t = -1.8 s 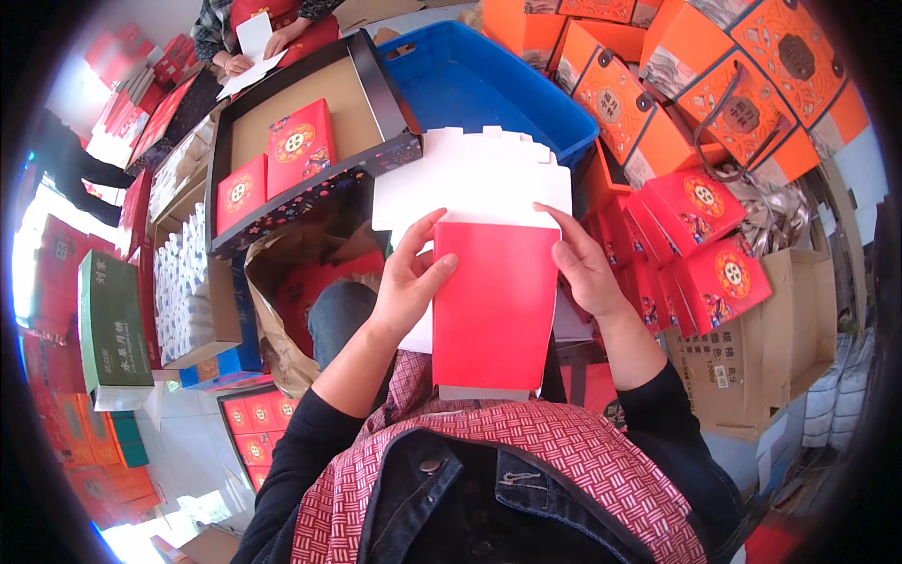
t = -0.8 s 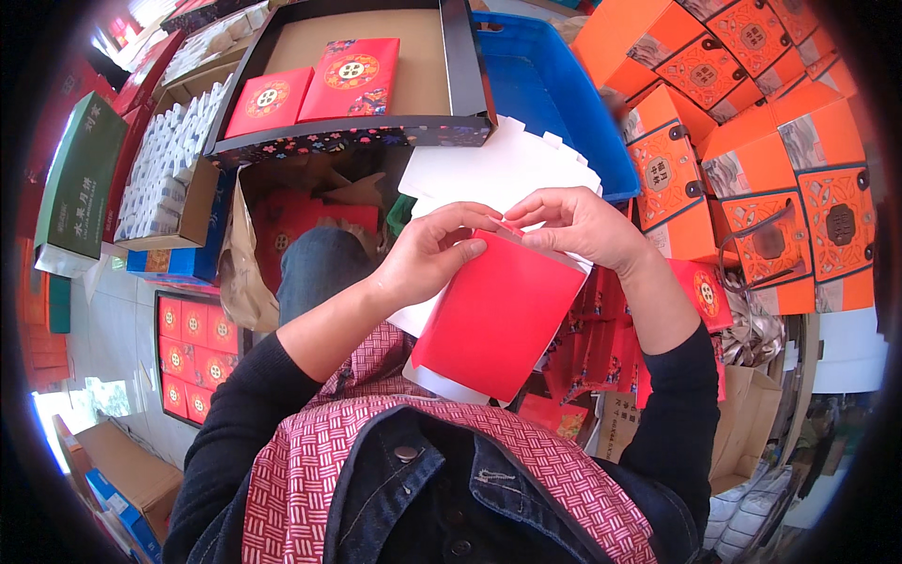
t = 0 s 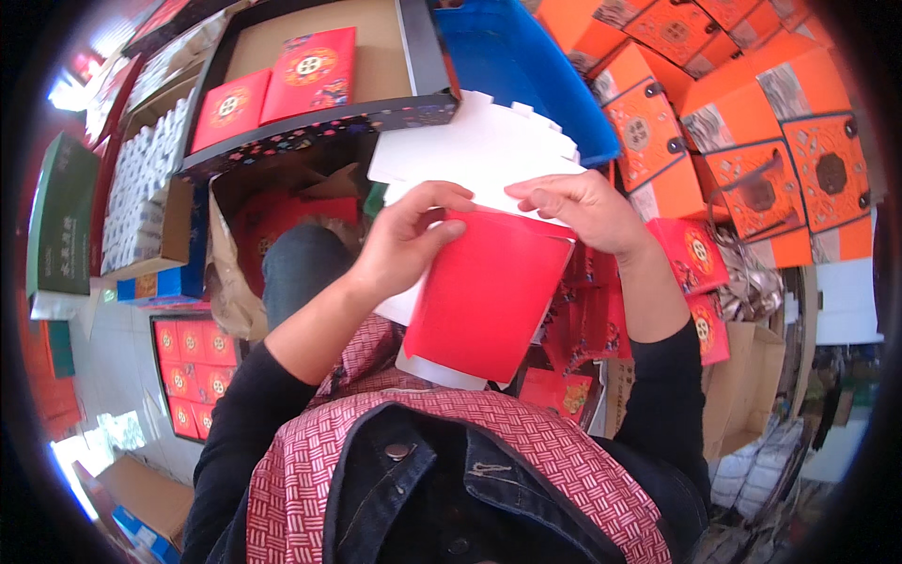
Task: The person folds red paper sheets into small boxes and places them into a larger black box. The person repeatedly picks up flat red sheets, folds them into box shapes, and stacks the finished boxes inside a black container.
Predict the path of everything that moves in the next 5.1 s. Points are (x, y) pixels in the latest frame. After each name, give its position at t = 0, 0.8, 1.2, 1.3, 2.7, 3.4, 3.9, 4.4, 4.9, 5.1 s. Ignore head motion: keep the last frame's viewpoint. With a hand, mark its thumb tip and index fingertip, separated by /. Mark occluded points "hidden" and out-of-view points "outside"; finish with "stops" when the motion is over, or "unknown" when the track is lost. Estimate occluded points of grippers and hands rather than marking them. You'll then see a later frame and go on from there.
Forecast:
red paper box: (486, 296) (477, 298) (443, 298) (425, 290) (149, 359) (172, 319) (201, 238) (287, 326) (305, 314) (283, 311)
cardboard tray of white packets: (147, 183) (147, 183) (147, 183) (147, 183) (145, 218) (161, 222) stops
left hand: (460, 227)/(471, 210) (450, 221)/(457, 214) (468, 258)/(453, 208) (445, 244)/(438, 196) (158, 397)/(157, 374) (165, 376)/(163, 352) (177, 312)/(175, 285) (228, 318)/(207, 276) (246, 264)/(260, 253) (227, 271)/(239, 258)
right hand: (531, 197)/(513, 193) (534, 258)/(534, 230) (479, 245)/(491, 190) (463, 249)/(486, 179) (230, 254)/(222, 255) (172, 198)/(185, 194) (182, 173)/(212, 119) (319, 297)/(309, 211) (329, 238)/(321, 236) (314, 242)/(311, 221)

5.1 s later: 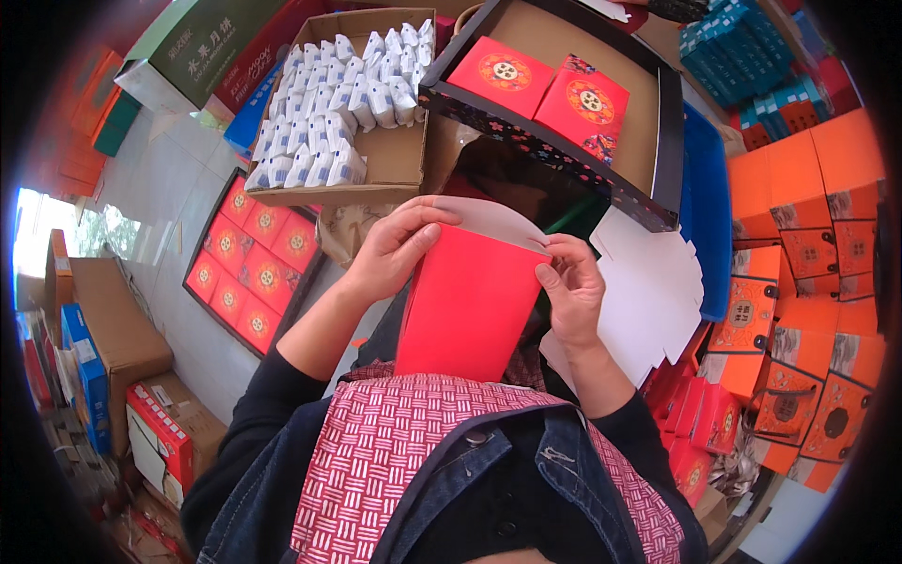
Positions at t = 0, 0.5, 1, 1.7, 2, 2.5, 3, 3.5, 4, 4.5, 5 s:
red paper box: (472, 299) (484, 303) (484, 304) (482, 308) (487, 314) (481, 314) (470, 315) (458, 285) (624, 24) (589, 53) (603, 52)
left hand: (436, 225)/(453, 220) (467, 245)/(481, 200) (468, 247)/(486, 200) (453, 239)/(470, 233) (453, 243)/(474, 236) (445, 241)/(462, 235) (447, 223)/(484, 249) (424, 179)/(449, 197) outside/(598, 24) (574, 38)/(546, 38) (553, 21)/(543, 27)
right hand: (542, 265)/(546, 244) (525, 238)/(507, 236) (517, 242)/(506, 222) (567, 231)/(538, 230) (549, 264)/(532, 243) (555, 256)/(528, 239) (539, 270)/(517, 260) (503, 256)/(495, 231) (640, 49)/(634, 49) (603, 65)/(600, 83) (660, 102)/(655, 112)

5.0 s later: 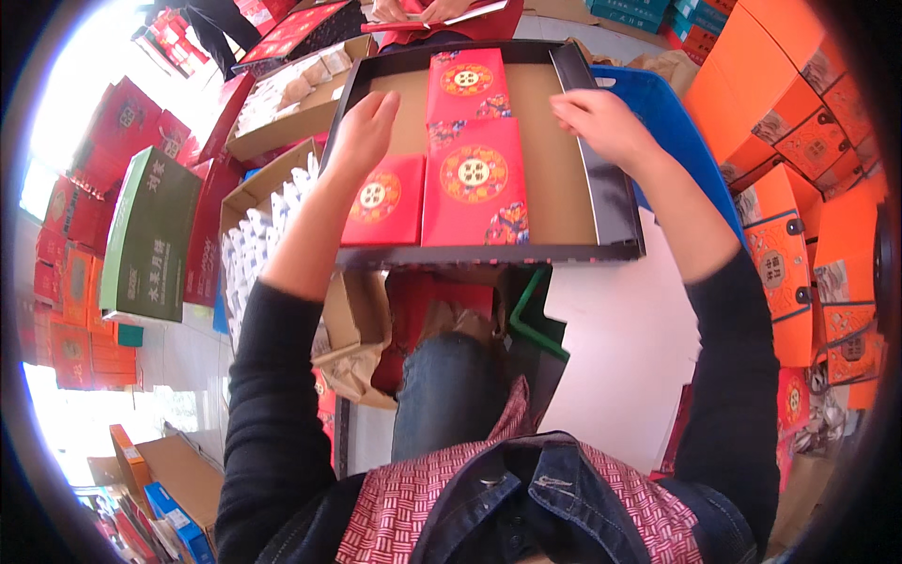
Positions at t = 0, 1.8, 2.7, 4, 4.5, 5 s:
red and white paper box blank: (620, 345) (623, 412) (597, 433) (599, 479) (587, 494) (578, 503)
left hand: (393, 97)/(396, 104) (552, 455)/(563, 434) (576, 467)/(592, 437) (578, 456)/(575, 442) (560, 475)/(557, 456) (549, 492)/(543, 472)
right hand: (555, 105)/(559, 117) (636, 487)/(638, 481) (602, 476)/(620, 458) (647, 436)/(612, 431) (579, 467)/(565, 439) (577, 482)/(555, 460)

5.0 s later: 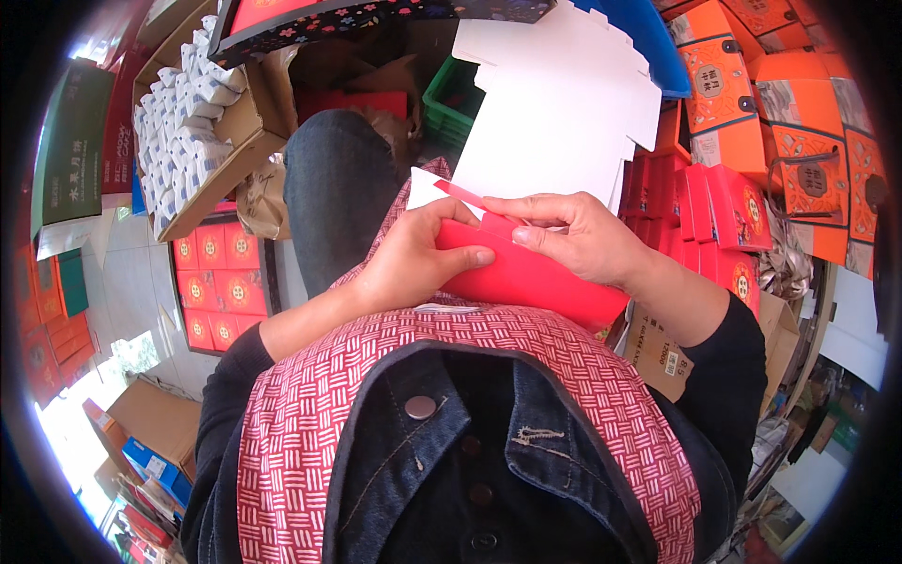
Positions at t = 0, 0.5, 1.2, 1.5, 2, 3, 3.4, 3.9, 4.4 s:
red and white paper box blank: (528, 268) (520, 266) (516, 262) (514, 265) (514, 265) (506, 266) stops
left hand: (488, 254)/(476, 234) (479, 256)/(464, 227) (479, 259)/(480, 237) (477, 261)/(477, 243) (478, 259)/(475, 242) (467, 247)/(466, 239) (459, 239)/(464, 233) (459, 238)/(467, 231) (454, 230)/(466, 231)
right hand: (521, 232)/(486, 202) (517, 236)/(482, 208) (516, 234)/(483, 208) (513, 237)/(485, 209) (499, 224)/(480, 196) (500, 233)/(476, 213) (501, 237)/(478, 219) (503, 250)/(475, 228) (504, 247)/(475, 231)

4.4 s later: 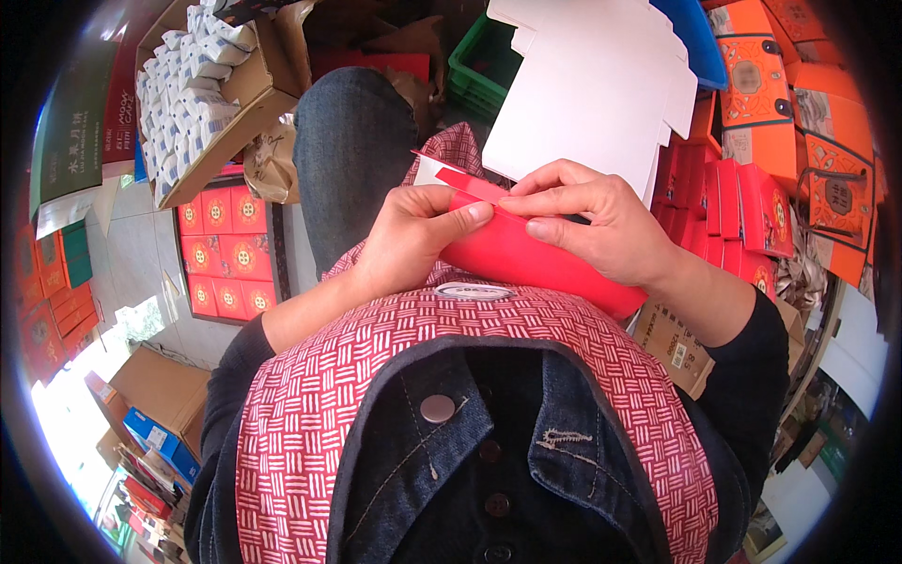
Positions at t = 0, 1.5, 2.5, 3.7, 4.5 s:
red and white paper box blank: (533, 250) (533, 255) (596, 174) (606, 98) (605, 93)
left hand: (482, 204)/(494, 205) (487, 205)/(501, 208) (600, 53)/(571, 57) (594, 172)/(599, 154) (595, 175)/(598, 154)
right hand: (536, 227)/(506, 207) (541, 234)/(516, 220) (647, 279)/(661, 187) (660, 162)/(651, 131) (650, 163)/(650, 129)

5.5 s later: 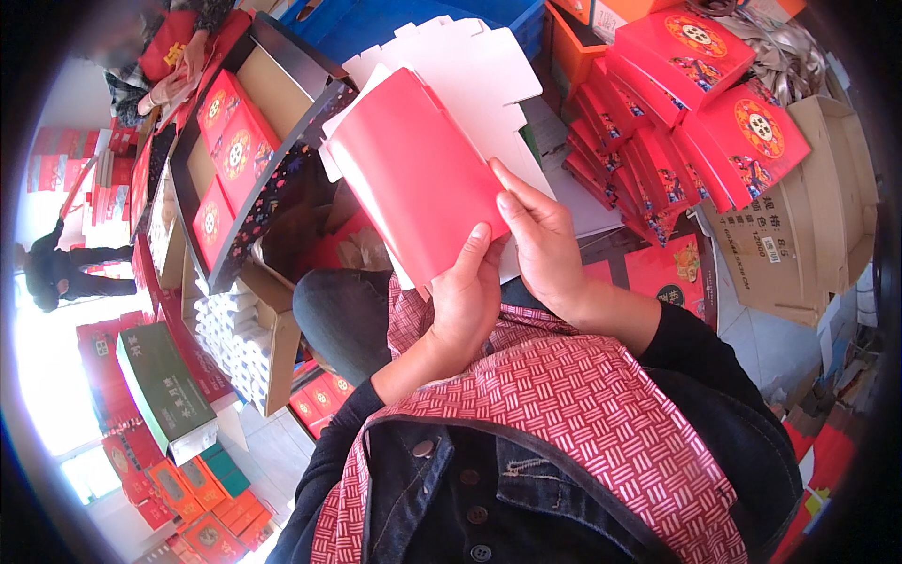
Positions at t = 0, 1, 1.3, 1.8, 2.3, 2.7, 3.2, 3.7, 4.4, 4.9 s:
red and white paper box blank: (419, 179) (422, 182) (451, 182) (448, 219) (438, 228) (441, 222) stops
left hand: (479, 227)/(472, 198) (485, 233)/(475, 207) (495, 245)/(502, 217) (409, 161)/(394, 149) (419, 145)/(422, 147) (422, 147)/(420, 149) (427, 145)/(432, 141) (433, 142)/(438, 140) (432, 135)/(442, 133) (430, 134)/(441, 133)
right hand: (501, 197)/(493, 161) (502, 211)/(499, 175) (485, 186)/(487, 154) (498, 212)/(493, 172) (455, 157)/(435, 162) (449, 160)/(439, 150) (450, 158)/(441, 149) (450, 155)/(444, 140) (459, 149)/(453, 157) (463, 145)/(443, 143)

